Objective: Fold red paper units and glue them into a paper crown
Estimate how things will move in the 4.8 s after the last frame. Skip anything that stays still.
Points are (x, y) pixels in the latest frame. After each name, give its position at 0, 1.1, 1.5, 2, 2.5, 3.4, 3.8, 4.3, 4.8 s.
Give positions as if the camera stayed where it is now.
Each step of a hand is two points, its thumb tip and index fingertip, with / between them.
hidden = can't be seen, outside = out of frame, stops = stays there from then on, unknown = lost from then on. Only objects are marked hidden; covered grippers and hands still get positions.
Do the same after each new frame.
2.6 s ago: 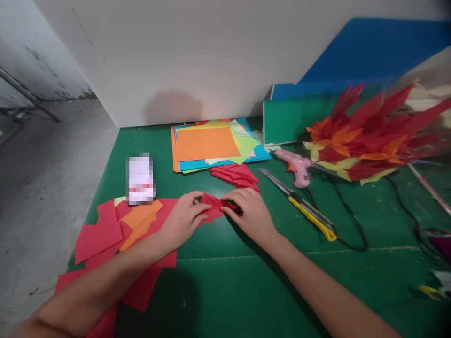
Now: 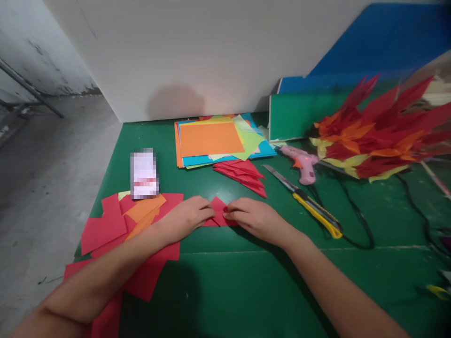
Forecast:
folded red paper triangle: (218, 214) (216, 211) (215, 210) (213, 212) (218, 214) (223, 226) (228, 228) (231, 233) (236, 236)
pile of folded red paper units: (242, 175) (242, 175) (242, 175) (242, 175) (242, 175) (253, 173) (248, 176) stops
left hand: (210, 216)/(213, 217) (210, 239)/(220, 223) (212, 240)/(219, 228) (215, 242)/(221, 226) (213, 241)/(220, 229) (239, 182)/(253, 166) (241, 176)/(246, 168) (240, 176)/(240, 178) (234, 183)/(239, 194)
right hand: (232, 216)/(224, 219) (234, 215)/(224, 218) (233, 217)/(219, 216) (221, 219)/(204, 214) (248, 207)/(234, 214) (229, 225)/(216, 211) (233, 227)/(220, 212) (239, 234)/(223, 217) (243, 238)/(235, 225)

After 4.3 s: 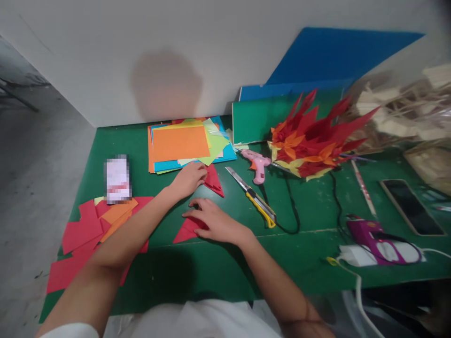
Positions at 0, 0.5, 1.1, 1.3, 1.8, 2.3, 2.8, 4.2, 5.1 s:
folded red paper triangle: (190, 228) (194, 230) (196, 231) (201, 232) (219, 198) (211, 203) (208, 206) (211, 204) (211, 203)
folded red paper triangle: hidden hidden (194, 167) (188, 177) (176, 192) (181, 198) (186, 195) stops
left hand: (203, 179)/(204, 180) (193, 187)/(198, 196) (207, 178)/(212, 174) (209, 182)/(215, 175) (188, 201)/(201, 189) (195, 211)/(203, 212) (197, 208)/(198, 209) (201, 209)/(206, 202) (203, 210)/(204, 210)
right hand: (197, 229)/(185, 216) (199, 232)/(194, 221) (200, 231)/(198, 223) (205, 227)/(199, 222) (224, 196)/(224, 183) (212, 201)/(207, 189) (212, 203)/(202, 201) (212, 207)/(205, 203) (212, 209)/(202, 202)

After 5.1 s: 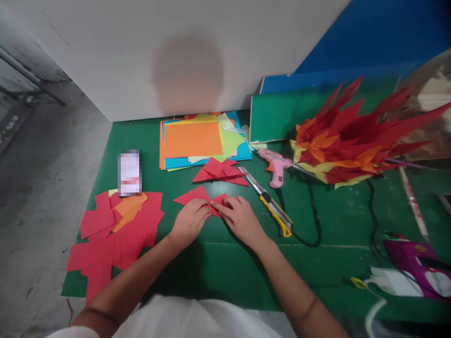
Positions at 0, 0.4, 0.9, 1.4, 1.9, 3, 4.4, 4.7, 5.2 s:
pink hot glue gun: (276, 162) (276, 162) (276, 162) (276, 162) (276, 162) (276, 162) (237, 193) stops
left hand: (211, 211)/(212, 211) (210, 210)/(213, 207) (210, 210)/(210, 204) (211, 208)/(211, 200) (209, 206)/(205, 200) (204, 201)/(204, 205) (203, 205)/(202, 211) stops
right hand: (220, 211)/(211, 203) (219, 211)/(211, 203) (221, 210)/(211, 203) (219, 211)/(212, 207) (219, 212)/(216, 216) (247, 195)/(244, 194) (247, 203)/(246, 194) (235, 206)/(244, 194) (239, 201)/(243, 197)

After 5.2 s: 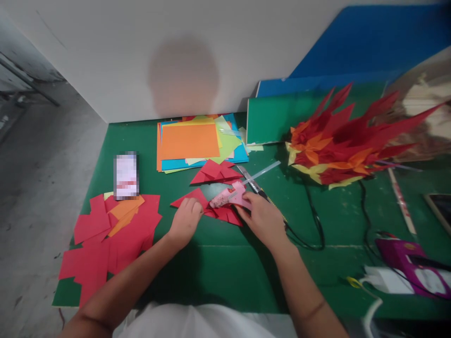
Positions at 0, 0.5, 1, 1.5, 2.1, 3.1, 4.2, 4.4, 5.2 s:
folded red paper triangle: (223, 213) (223, 214) (223, 214) (223, 213) (223, 214) (221, 209) (218, 206) stops
pink hot glue gun: (233, 195) (234, 198) (233, 200) (231, 197) (232, 199) (275, 182) stops
left hand: (200, 207)/(200, 214) (200, 208)/(200, 214) (199, 207)/(200, 213) (200, 207)/(200, 213) (200, 207)/(200, 213) (202, 207)/(206, 206) (210, 212)/(206, 206) stops
right hand: (237, 203)/(240, 199) (240, 206)/(240, 200) (243, 207)/(240, 205) (237, 208)/(238, 203) (246, 208)/(242, 203) (278, 188)/(281, 179) (221, 219)/(215, 208) (221, 219)/(214, 209) (221, 223)/(213, 212)

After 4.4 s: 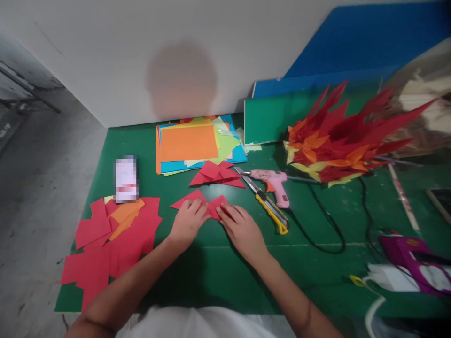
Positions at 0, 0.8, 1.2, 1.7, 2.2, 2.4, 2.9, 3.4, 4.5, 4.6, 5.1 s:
folded red paper triangle: (218, 207) (218, 206) (217, 207) (213, 208) (208, 210) (208, 210) (202, 208) (202, 207) (202, 205) stops
folded red paper triangle: (192, 198) (192, 199) (192, 198) (188, 196) (181, 194) (182, 193) (177, 191) (178, 191) (173, 195) stops
folded red paper triangle: hidden hidden hidden (208, 173) (207, 173) (205, 174) (226, 191) (227, 204) (232, 213) (231, 213) (223, 215)
left hand: (209, 213)/(207, 206) (209, 211)/(206, 205) (208, 212)/(207, 207) (201, 209)/(203, 206) (204, 214)/(197, 206) (202, 214)/(197, 211) (187, 205)/(191, 207) (191, 217)/(194, 215) (194, 211)/(200, 210) (194, 212)/(199, 213) (201, 214)/(201, 209)
right hand: (221, 220)/(214, 210) (221, 224)/(213, 213) (228, 228)/(217, 220) (218, 222)/(211, 213) (222, 178)/(215, 166) (214, 176)/(207, 164) (232, 197)/(227, 196) (229, 207)/(230, 207) (231, 207)/(228, 201) (229, 208)/(226, 202) (220, 212)/(216, 208)

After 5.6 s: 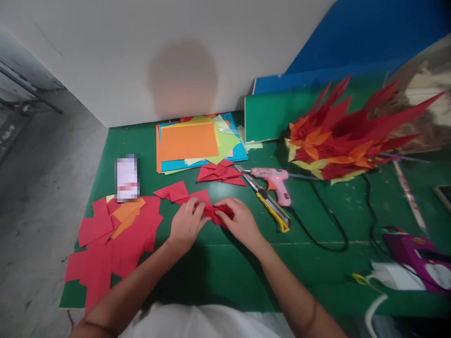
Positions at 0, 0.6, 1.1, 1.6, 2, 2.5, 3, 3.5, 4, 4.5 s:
right hand: (218, 209)/(215, 209) (219, 210)/(215, 205) (223, 211)/(217, 203) (223, 210)/(216, 203) (223, 209)/(215, 209) (223, 211)/(215, 212) (221, 215)/(214, 216) (224, 217)/(214, 212) (261, 192)/(259, 186) (272, 188)/(277, 183)

